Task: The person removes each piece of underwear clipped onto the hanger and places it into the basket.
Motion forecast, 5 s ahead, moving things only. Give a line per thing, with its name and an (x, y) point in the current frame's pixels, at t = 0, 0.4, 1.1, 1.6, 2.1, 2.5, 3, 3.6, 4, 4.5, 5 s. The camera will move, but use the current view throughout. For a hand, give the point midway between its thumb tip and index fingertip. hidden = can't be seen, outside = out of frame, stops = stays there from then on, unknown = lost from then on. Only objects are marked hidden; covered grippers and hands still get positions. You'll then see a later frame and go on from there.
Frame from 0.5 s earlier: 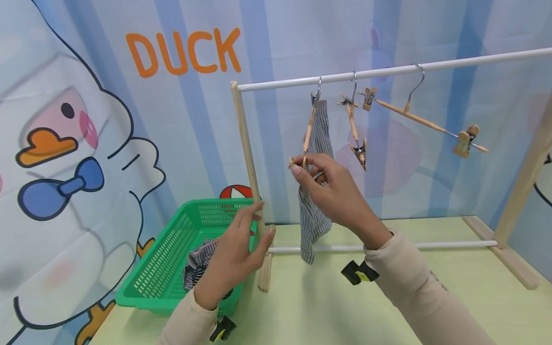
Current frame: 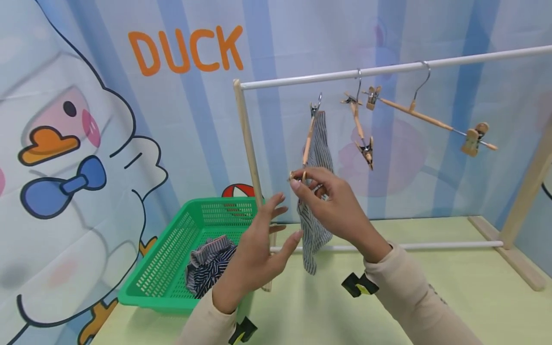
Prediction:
wooden clip hanger: (309, 143) (306, 149) (307, 162) (309, 165) (314, 171) (310, 172) (315, 178) (321, 193) (320, 199) stops
light gray striped boxer shorts: (316, 213) (313, 212) (319, 201) (322, 192) (328, 197) (309, 213) (312, 218) (316, 226) (315, 230) (321, 238) (325, 248)
left hand: (290, 212) (295, 205) (292, 202) (291, 205) (284, 205) (273, 203) (266, 203) (262, 206) (257, 208) (252, 207) (250, 205)
right hand: (290, 180) (285, 188) (284, 198) (282, 206) (283, 211) (304, 201) (331, 190) (358, 177) (366, 178) (371, 179) (371, 184)

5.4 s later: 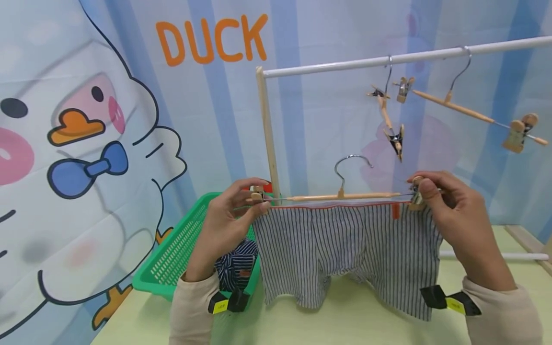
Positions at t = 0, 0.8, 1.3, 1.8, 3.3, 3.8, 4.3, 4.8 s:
wooden clip hanger: (341, 196) (345, 195) (343, 195) (342, 195) (346, 196) (348, 194) (351, 194) (354, 195)
light gray striped boxer shorts: (347, 247) (351, 247) (347, 248) (346, 251) (296, 285) stops
right hand: (402, 180) (410, 177) (409, 177) (407, 177) (408, 179) (411, 176) (414, 175) (416, 173)

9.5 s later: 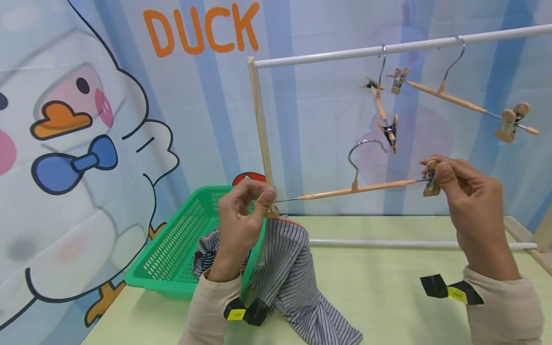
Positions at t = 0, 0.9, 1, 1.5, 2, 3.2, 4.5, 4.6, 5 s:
wooden clip hanger: (354, 189) (353, 188) (351, 189) (348, 185) (341, 179) (331, 167) (297, 115) (298, 110) (297, 97)
light gray striped boxer shorts: (295, 287) (301, 315) (301, 315) (301, 315) (301, 315) (297, 323) (323, 290) stops
left hand: (274, 192) (275, 190) (274, 190) (272, 189) (267, 185) (262, 179) (245, 143) (246, 139) (252, 125)
right hand: (416, 163) (411, 164) (409, 165) (409, 162) (423, 161) (289, 284) (331, 244) stops

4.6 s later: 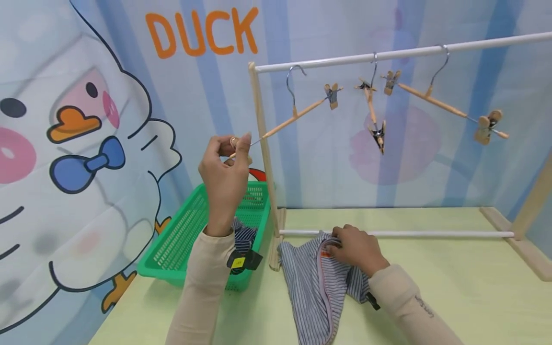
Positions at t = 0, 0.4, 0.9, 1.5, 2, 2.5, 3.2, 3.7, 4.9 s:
wooden clip hanger: (295, 117) (294, 105) (303, 101) (306, 106) (311, 107) stops
left hand: (247, 143) (252, 130) (264, 125) (274, 128) (273, 132) (276, 152) (304, 181) (319, 205) (324, 242)
right hand: (326, 237) (328, 235) (333, 235) (337, 230) (338, 231) (342, 232) (345, 229) (350, 234) (352, 236)

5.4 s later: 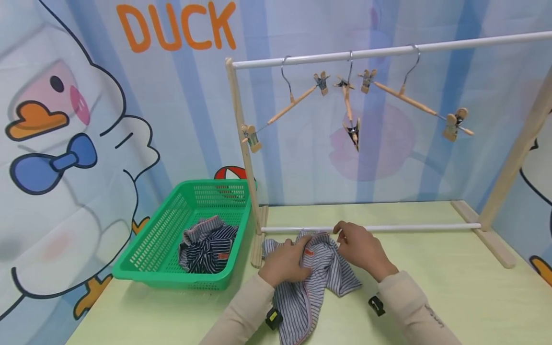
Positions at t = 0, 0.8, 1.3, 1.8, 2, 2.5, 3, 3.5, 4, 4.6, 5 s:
light gray striped boxer shorts: (310, 280) (311, 282) (311, 280) (309, 271) (306, 264) (295, 248) (289, 242) (281, 236) (261, 224) (245, 212) (231, 199)
left hand: (308, 247) (307, 258) (300, 252) (296, 242) (293, 238) (282, 225) (278, 217) (269, 212) (251, 205) (233, 197) (219, 193)
right hand: (335, 233) (336, 233) (334, 230) (334, 229) (334, 228) (334, 222) (333, 213) stops

